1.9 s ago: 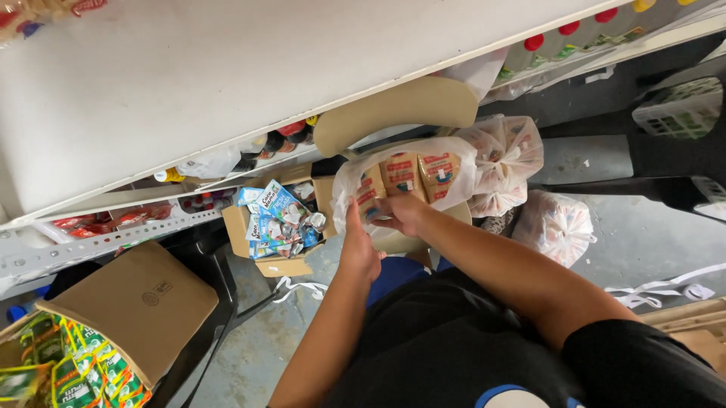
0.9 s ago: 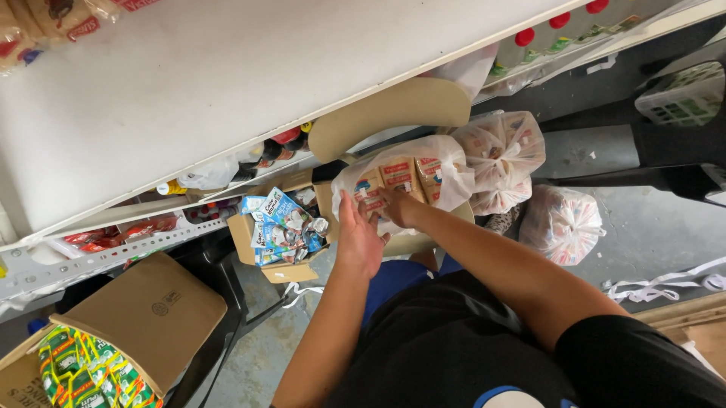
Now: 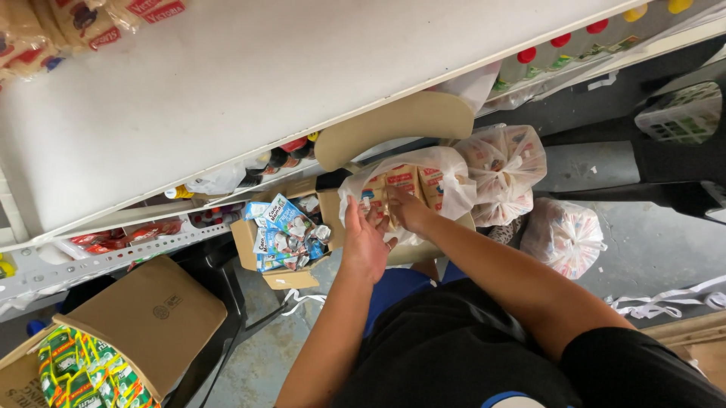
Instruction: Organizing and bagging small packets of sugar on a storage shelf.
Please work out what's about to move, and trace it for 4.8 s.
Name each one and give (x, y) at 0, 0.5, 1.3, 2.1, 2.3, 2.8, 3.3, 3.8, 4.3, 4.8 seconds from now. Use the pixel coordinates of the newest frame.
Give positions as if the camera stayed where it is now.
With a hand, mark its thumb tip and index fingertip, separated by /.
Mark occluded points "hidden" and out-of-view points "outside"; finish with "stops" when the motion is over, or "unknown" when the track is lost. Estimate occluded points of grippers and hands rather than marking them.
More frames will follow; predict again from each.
white plastic bag of sugar packets: (407, 189) (409, 191) (404, 191) (386, 174) stops
left hand: (346, 202)/(364, 200) (344, 203)/(360, 200) (346, 200)/(362, 196) (445, 156)/(439, 143) (514, 96)/(516, 81) outside outside outside outside outside
right hand: (392, 207)/(383, 189) (391, 204)/(388, 197) (414, 193)/(417, 166) (537, 168)/(516, 155) (604, 109)/(580, 97) outside outside outside outside outside

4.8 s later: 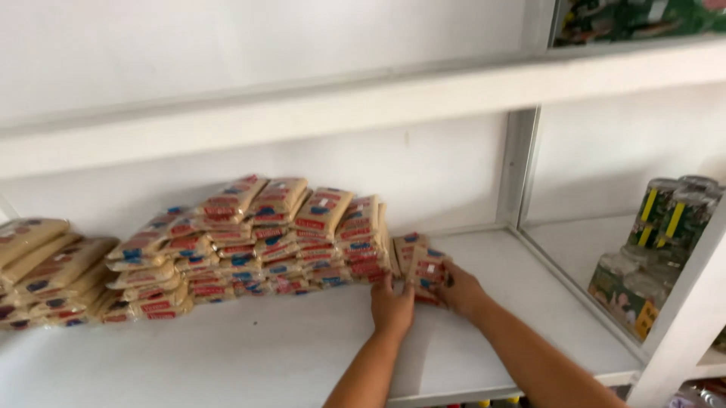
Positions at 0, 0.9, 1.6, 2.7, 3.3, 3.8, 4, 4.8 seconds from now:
brown sugar packet: (430, 274) outside outside outside outside outside outside outside
left hand: (410, 282)/(390, 271) outside outside outside outside outside outside outside
right hand: (432, 287)/(446, 261) outside outside outside outside outside outside outside

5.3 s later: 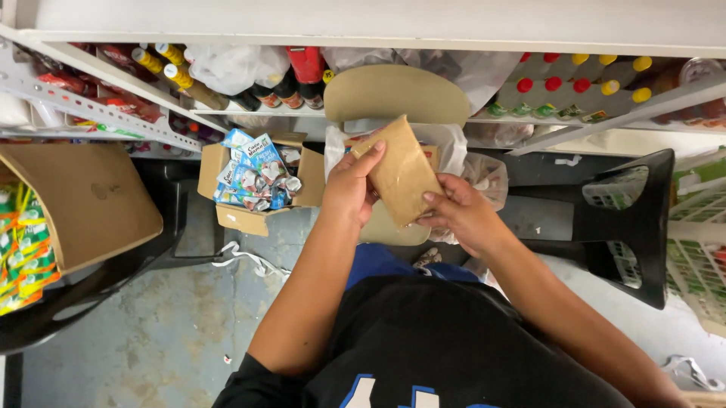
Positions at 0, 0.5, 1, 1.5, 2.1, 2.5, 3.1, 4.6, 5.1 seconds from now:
brown sugar packet: (399, 170) (391, 165) (415, 154) (429, 159) (435, 144) (421, 151) stops
white plastic bag of sugar packets: (395, 153) (395, 153) (398, 146) (398, 135) (404, 135) (403, 140) (399, 146) (390, 147) (390, 147)
left hand: (379, 144)/(379, 141) (381, 145)/(385, 146) (377, 128)/(360, 123) (350, 105)/(357, 119) (359, 102)/(359, 119) (360, 106)/(364, 121) (356, 122)/(376, 136) (351, 123)/(383, 124) (506, 38)/(535, 42)
right hand: (427, 195)/(419, 183) (388, 192)/(402, 174) (420, 169)/(425, 163) (436, 169)/(447, 162) (422, 175)/(423, 142) (426, 182)/(417, 149) (410, 183)/(396, 165) (547, 259)/(536, 241) (653, 207)/(641, 186)

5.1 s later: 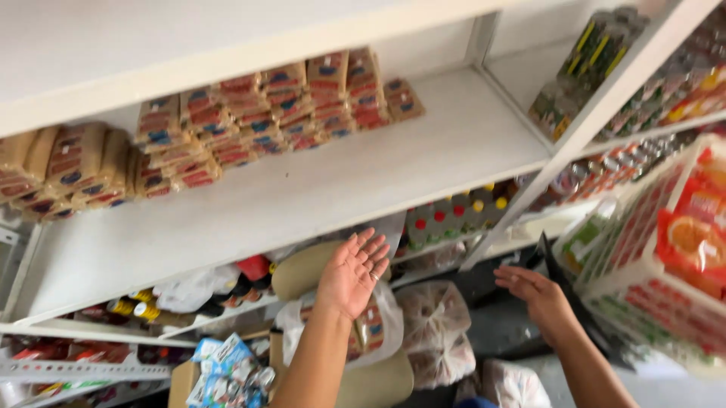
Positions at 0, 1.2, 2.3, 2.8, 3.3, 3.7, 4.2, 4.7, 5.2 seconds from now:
brown sugar packet: (402, 100) (410, 85) (468, 150) (497, 239) (526, 243) (483, 245) (371, 243) (313, 275) (287, 266)
left hand: (352, 239)/(372, 233) (405, 104)/(397, 101) (445, 151)/(420, 134) (464, 262)/(433, 241) (493, 284)/(490, 276) (463, 285)/(465, 282) (403, 308)/(389, 293) (347, 319)/(339, 311) (350, 330)/(341, 313)
right hand: (514, 279)/(502, 269) (414, 97)/(421, 91) (465, 148)/(462, 136) (485, 242)/(469, 231) (506, 251)/(493, 253) (478, 257)/(467, 258) (393, 289)/(388, 286) (365, 298)/(362, 297) (350, 308)/(347, 312)

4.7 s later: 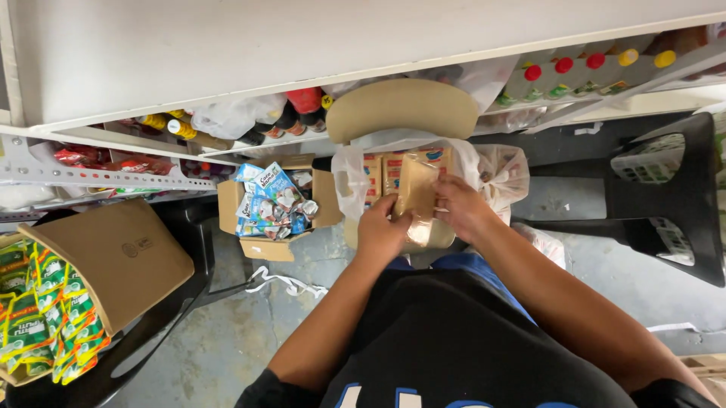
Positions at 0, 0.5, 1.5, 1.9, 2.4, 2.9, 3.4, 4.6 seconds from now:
brown sugar packet: (416, 195) (357, 157) (366, 159) (366, 149) (354, 138) (354, 138) (354, 138) hidden
white plastic bag of sugar packets: (403, 176) (403, 176) (396, 182) (407, 179) (406, 170) (404, 200) (399, 197) (398, 204)
left hand: (414, 213)/(401, 198) (416, 228)/(407, 205) (360, 201)/(343, 183) (351, 182)/(343, 168) (349, 186)/(346, 174) (353, 217)/(351, 205) (390, 211)/(386, 198) (386, 206)/(401, 201)
right hand: (436, 187)/(428, 181) (407, 186)/(400, 188) (401, 183)/(413, 156) (388, 200)/(389, 166) (445, 176)/(447, 163) (463, 228)/(459, 225) (437, 213)/(429, 198) (402, 235)/(399, 217)

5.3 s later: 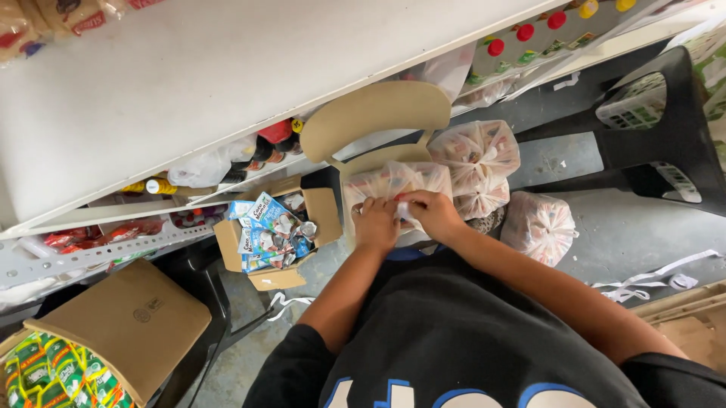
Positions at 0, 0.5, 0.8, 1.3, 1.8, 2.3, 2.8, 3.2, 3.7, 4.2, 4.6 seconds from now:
left hand: (396, 220)/(395, 206) (396, 228)/(402, 215) (403, 226)/(399, 216) (406, 221)/(403, 230) (373, 231)/(376, 222) (376, 229)/(371, 226) (400, 218)/(401, 199) (399, 224)/(394, 216) stops
right hand: (406, 212)/(398, 207) (410, 207)/(409, 209) (404, 212)/(406, 218) (408, 214)/(401, 215) (449, 227)/(429, 214) (434, 234)/(423, 215) (407, 214)/(411, 215) (407, 214)/(415, 219) (421, 230)/(420, 224) (414, 227)/(413, 220) (410, 222)/(402, 212)

